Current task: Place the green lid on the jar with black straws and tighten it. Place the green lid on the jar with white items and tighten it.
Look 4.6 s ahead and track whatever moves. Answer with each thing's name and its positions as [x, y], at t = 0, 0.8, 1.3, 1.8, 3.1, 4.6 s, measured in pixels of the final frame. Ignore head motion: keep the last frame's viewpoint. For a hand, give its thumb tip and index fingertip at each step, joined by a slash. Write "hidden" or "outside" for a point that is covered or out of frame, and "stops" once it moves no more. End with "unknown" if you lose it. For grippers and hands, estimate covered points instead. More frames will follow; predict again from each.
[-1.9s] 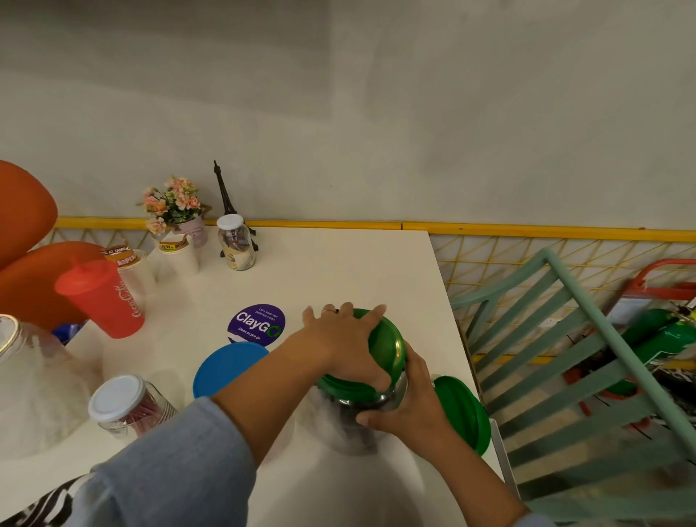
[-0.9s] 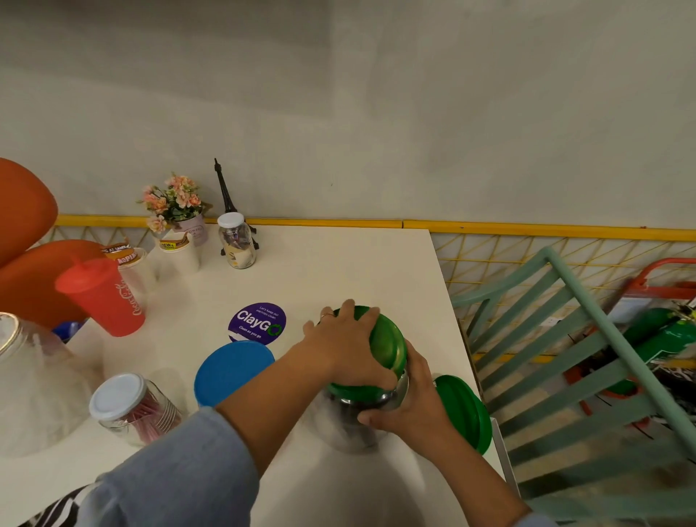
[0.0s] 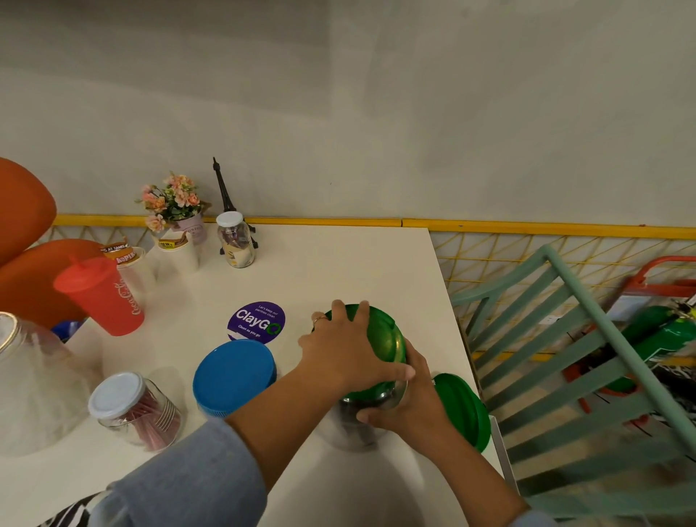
green plastic lid: [364, 351] [364, 348] [365, 342] [371, 297] [405, 195] [403, 194]
clear jar with black straws: [355, 410] [355, 408] [355, 403] [369, 358] [400, 243] [399, 236]
green plastic lid: [460, 413] [460, 413] [460, 413] [460, 413] hidden [445, 405]
left hand: [413, 366]/[368, 297] [391, 379]/[383, 305] [391, 369]/[384, 302] [370, 326]/[368, 289] [379, 215]/[394, 191] [389, 361]/[406, 310]
right hand: [352, 420]/[389, 336] [351, 419]/[380, 336] [352, 411]/[378, 331] [363, 352]/[389, 295] [397, 225]/[418, 200] [455, 412]/[461, 388]

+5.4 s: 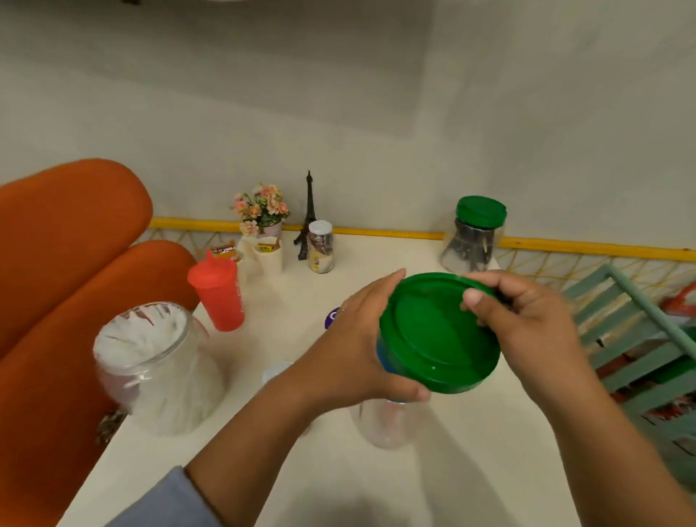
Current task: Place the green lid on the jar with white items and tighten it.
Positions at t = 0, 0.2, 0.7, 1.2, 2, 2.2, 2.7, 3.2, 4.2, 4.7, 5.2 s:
green plastic lid: [439, 331] [291, 335] [58, 346] [82, 307] [104, 332] [105, 353] [118, 373] [105, 377] [121, 373] [130, 372] [128, 373]
clear jar with white utensils: [161, 369] [161, 369] [161, 369] [174, 378] [206, 393] [210, 410] [216, 422] stops
left hand: [435, 391]/[413, 265] [331, 407]/[300, 264] [146, 395]/[78, 270] [130, 391]/[65, 319] [163, 390]/[135, 328] [162, 407]/[137, 341] [172, 426]/[161, 353] [172, 424]/[161, 350] [174, 422]/[160, 349] stops
right hand: [460, 292]/[455, 286] [348, 285]/[333, 278] [89, 328]/[126, 309] [101, 311]/[147, 271] [120, 338]/[154, 304] [125, 362]/[147, 319] [132, 385]/[163, 340] [125, 340]/[155, 347] [147, 415]/[150, 329] [118, 390]/[173, 314] [129, 381]/[169, 319]

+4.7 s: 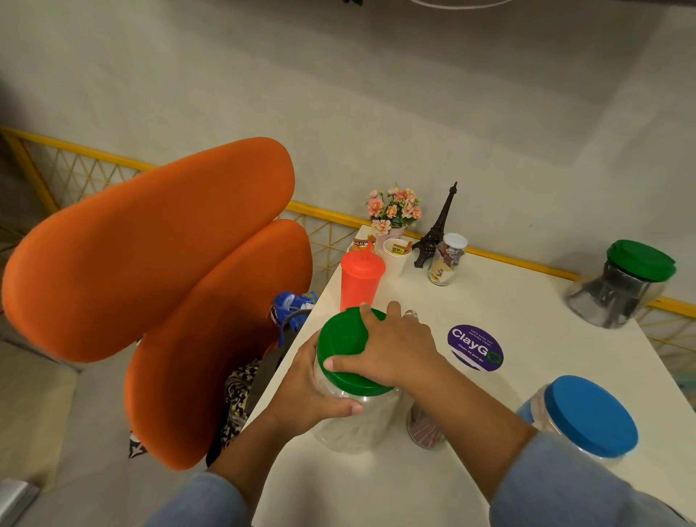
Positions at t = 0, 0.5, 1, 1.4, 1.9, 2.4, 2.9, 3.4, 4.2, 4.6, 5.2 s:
right hand: [325, 362]/[359, 300] [336, 356]/[355, 303] [351, 350]/[386, 346] [345, 374]/[335, 314] [313, 344]/[319, 311] [323, 347]/[342, 308] [345, 386]/[344, 305] [320, 363]/[342, 307] [321, 343]/[352, 306] [360, 387]/[351, 301] [348, 394]/[360, 302]

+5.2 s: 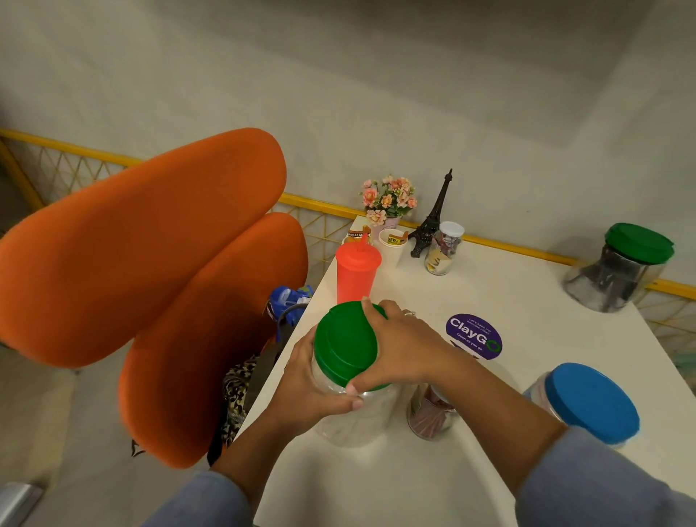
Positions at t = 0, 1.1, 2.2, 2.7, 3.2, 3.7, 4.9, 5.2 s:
green plastic lid: [357, 346] [357, 346] [355, 348] [354, 345] [356, 347] [356, 349] [445, 484] outside
clear jar with white utensils: [352, 406] [352, 407] [351, 406] [350, 404] [352, 408] [353, 410] outside outside
left hand: [367, 400]/[337, 325] [367, 403]/[334, 327] [367, 403]/[336, 326] [368, 401]/[334, 324] [366, 401]/[340, 326] [365, 405]/[339, 330] outside/[413, 456] outside
right hand: [346, 391]/[356, 296] [344, 387]/[349, 301] [335, 382]/[362, 305] [356, 382]/[368, 299] [332, 374]/[379, 306] [336, 378]/[371, 300] outside/[464, 422] outside

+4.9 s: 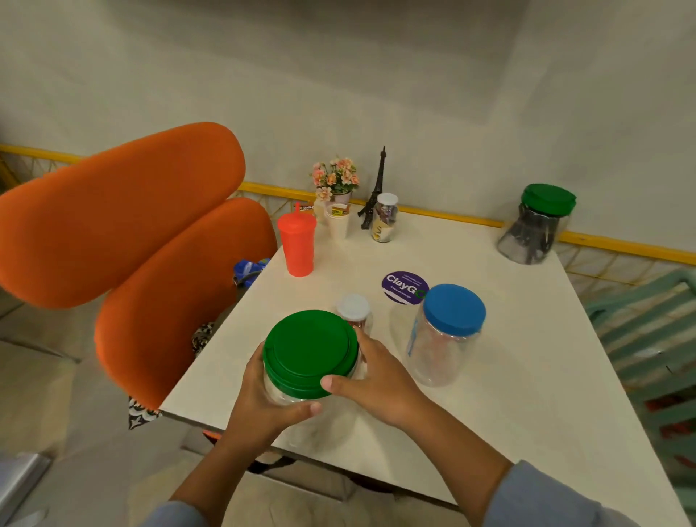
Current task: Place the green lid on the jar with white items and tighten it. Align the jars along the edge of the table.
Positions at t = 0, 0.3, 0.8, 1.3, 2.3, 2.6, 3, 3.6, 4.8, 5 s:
green plastic lid: [311, 352] [403, 397] [571, 410] [599, 351] [486, 200] [476, 190] [474, 187] [466, 186] stops
clear jar with white utensils: [318, 413] [403, 463] [553, 476] [579, 411] [478, 239] [467, 225] [463, 221] [458, 219] stops
left hand: [322, 409]/[292, 338] [423, 464]/[373, 374] [606, 468]/[544, 377] [600, 386]/[596, 348] [485, 210]/[483, 194] [473, 199]/[474, 186] [478, 202]/[456, 173] [465, 203]/[454, 173] [469, 200]/[459, 178] [466, 228]/[455, 210]
right hand: [316, 378]/[337, 318] [417, 424]/[426, 363] [593, 443]/[595, 376] [612, 365]/[626, 328] [486, 207]/[494, 198] [478, 195]/[486, 189] [473, 191]/[482, 187] [539, 210]/[551, 189] [508, 221]/[520, 203] [498, 252]/[505, 228]

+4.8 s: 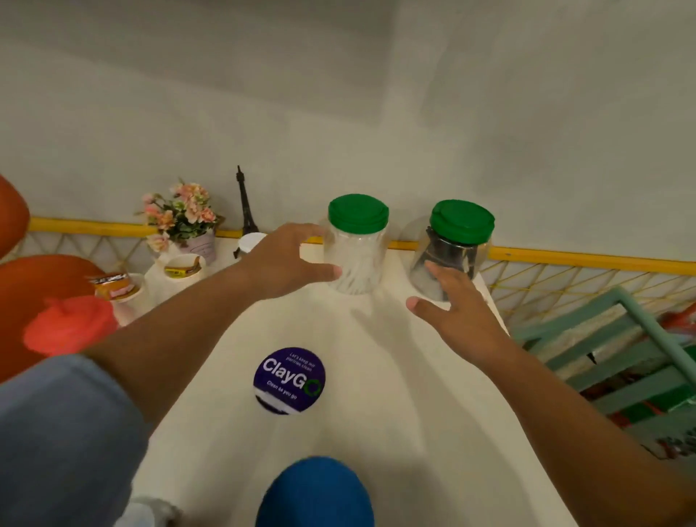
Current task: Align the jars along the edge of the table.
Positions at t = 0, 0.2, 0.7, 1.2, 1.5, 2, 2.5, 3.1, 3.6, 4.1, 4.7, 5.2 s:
clear jar with blue lid: [315, 500] [315, 500] outside [358, 500] [430, 389] [462, 308] [472, 303] stops
small white-lidded jar of red sticks: [147, 514] [147, 514] [147, 514] [147, 514] [147, 514] [147, 514] [147, 514] [147, 514] [147, 514] outside [373, 434] [380, 331]
left hand: [343, 267]/[329, 224] [323, 351]/[312, 301] outside/[280, 475] [361, 492]/[340, 432] [425, 366]/[409, 335] [460, 256]/[455, 259] [468, 265]/[462, 263] [404, 320]/[394, 291] [218, 505]/[203, 436] outside/[174, 490] [401, 444]/[380, 366] [405, 318]/[383, 277]
right hand: [407, 296]/[424, 257] [388, 380]/[400, 320] outside/[346, 449] outside/[378, 478] [433, 414]/[462, 339] [460, 294]/[488, 263] [469, 292]/[498, 260] [464, 342]/[506, 289] outside/[400, 439] outside/[377, 522] [340, 513]/[369, 421] [363, 362]/[381, 320]

